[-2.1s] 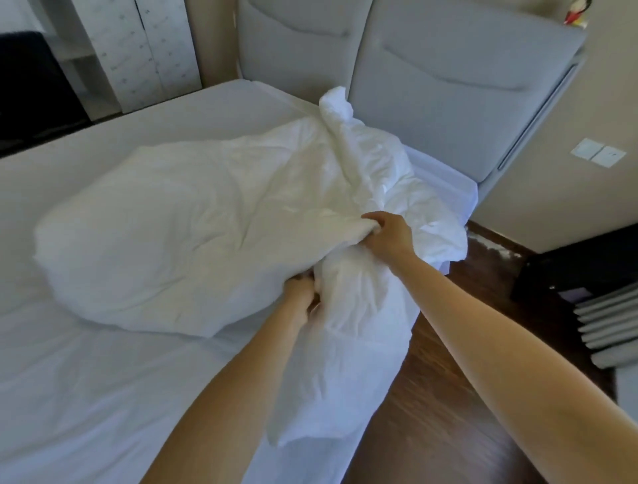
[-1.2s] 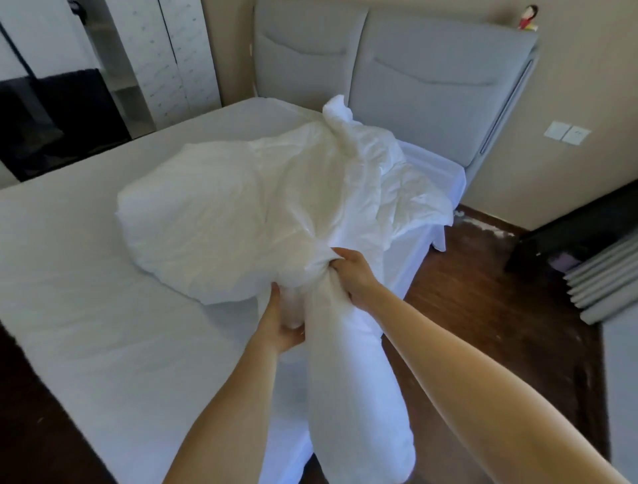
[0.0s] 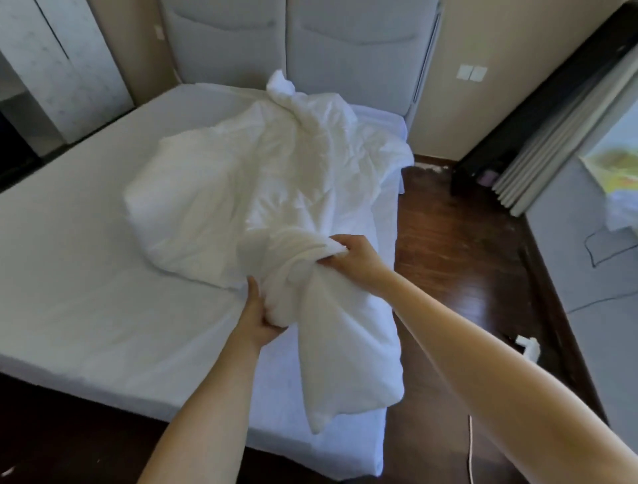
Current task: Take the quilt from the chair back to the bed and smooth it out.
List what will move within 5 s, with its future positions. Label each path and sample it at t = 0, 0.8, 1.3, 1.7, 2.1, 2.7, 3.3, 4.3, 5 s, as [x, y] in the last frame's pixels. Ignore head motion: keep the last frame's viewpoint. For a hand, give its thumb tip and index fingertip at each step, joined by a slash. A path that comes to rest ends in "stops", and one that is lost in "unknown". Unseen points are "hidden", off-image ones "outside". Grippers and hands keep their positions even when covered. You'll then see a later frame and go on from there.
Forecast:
white quilt: [284, 210] [200, 210] [222, 199] [136, 189] [162, 191] outside [71, 164] outside outside
left hand: [264, 273]/[288, 286] [187, 229]/[203, 246] [219, 245]/[228, 249] [141, 197]/[174, 223] [143, 203]/[156, 207] [48, 215]/[43, 189] [42, 185]/[61, 187] outside outside
right hand: [318, 257]/[318, 254] [264, 266]/[255, 267] [312, 311]/[315, 286] [195, 255]/[179, 257] [241, 293]/[241, 283] [30, 186]/outside [59, 255]/[93, 234] outside outside

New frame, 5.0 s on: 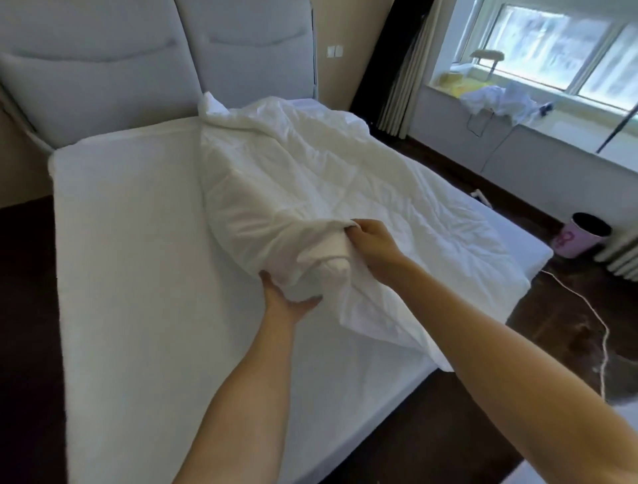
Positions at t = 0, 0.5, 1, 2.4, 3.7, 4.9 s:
white quilt: [344, 210] [337, 242] [221, 247] [33, 298] outside outside
left hand: [270, 257]/[297, 268] [224, 255]/[208, 239] [157, 331]/[167, 339] outside outside/[14, 429] outside
right hand: [349, 228]/[342, 244] [246, 317]/[271, 258] [187, 297]/[178, 306] [31, 413]/[63, 401] outside outside

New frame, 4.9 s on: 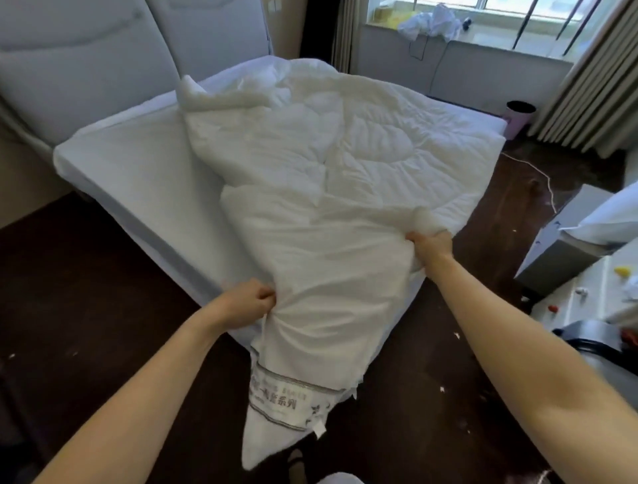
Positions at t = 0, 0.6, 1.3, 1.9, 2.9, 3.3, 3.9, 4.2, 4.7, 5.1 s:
white quilt: [334, 190] [351, 177] [351, 177] [351, 177] [231, 103] [207, 77] [119, 39] [110, 36] [101, 41] [50, 33]
left hand: [279, 299]/[275, 313] [245, 275]/[243, 271] [102, 136]/[104, 136] [122, 83]/[126, 87] [181, 107]/[181, 89] [168, 85]/[172, 91] [91, 26]/[91, 27] [101, 47]/[102, 46] [87, 60]/[95, 69] [22, 26]/[61, 53]
right hand: [409, 234]/[424, 232] [296, 259]/[300, 259] [152, 142]/[154, 143] [152, 90]/[154, 90] [197, 136]/[204, 134] [189, 112]/[193, 113] [127, 60]/[134, 69] [110, 64]/[103, 56] [93, 61]/[106, 73] [69, 61]/[69, 58]

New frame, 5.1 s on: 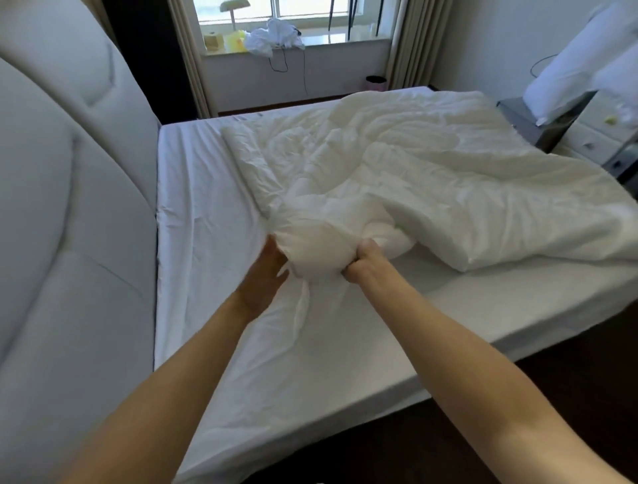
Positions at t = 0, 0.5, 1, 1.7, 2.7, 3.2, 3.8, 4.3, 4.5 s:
white quilt: [419, 185] [410, 209] [367, 266] [326, 299] [391, 224] stops
left hand: [282, 232]/[298, 239] [280, 258]/[293, 259] [179, 329]/[192, 322] [126, 415]/[122, 407] [476, 365]/[472, 362] outside/[634, 290] outside/[632, 250] outside outside
right hand: [344, 236]/[333, 233] [387, 262]/[355, 288] [336, 380]/[332, 379] outside [548, 402]/[536, 404] outside outside outside outside

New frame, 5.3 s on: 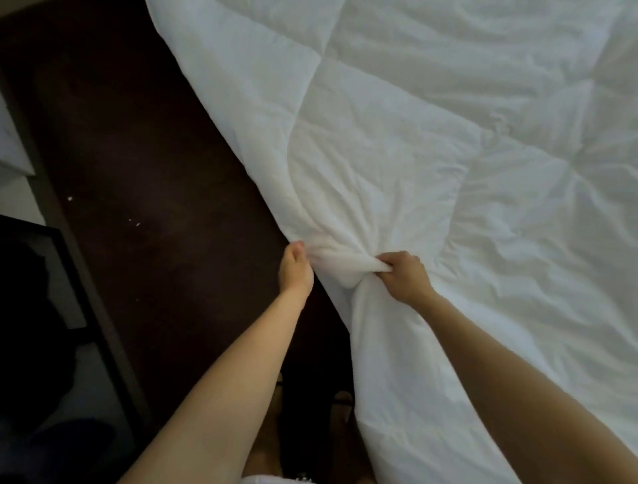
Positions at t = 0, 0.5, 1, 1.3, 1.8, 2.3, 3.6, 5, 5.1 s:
white quilt: [449, 170] [557, 126] [512, 142] [453, 108] [453, 108] [453, 108] [453, 108] outside outside
left hand: [296, 244]/[299, 241] [353, 224]/[360, 225] [269, 367]/[229, 348] [362, 404]/[341, 374] outside outside outside outside outside
right hand: [380, 269]/[372, 265] [443, 242]/[434, 254] [424, 344]/[411, 331] [481, 420]/[472, 395] outside outside outside outside outside

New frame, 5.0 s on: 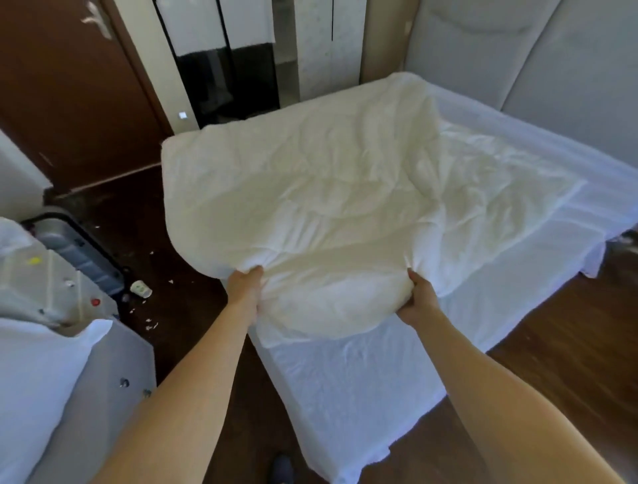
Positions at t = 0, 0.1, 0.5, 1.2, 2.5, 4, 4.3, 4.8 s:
white quilt: [344, 205] [359, 210] [410, 231] [412, 254] [312, 240] [312, 240] [530, 145] outside
left hand: [260, 268]/[258, 263] [270, 283]/[264, 278] [298, 265]/[295, 251] [328, 362]/[311, 357] [585, 311]/[549, 304] [585, 171]/[568, 175] [596, 163]/[575, 165] outside
right hand: [401, 271]/[394, 271] [429, 274]/[422, 273] [551, 261]/[536, 257] [521, 331]/[515, 331] outside [573, 170]/[572, 166] [587, 167]/[579, 170] outside

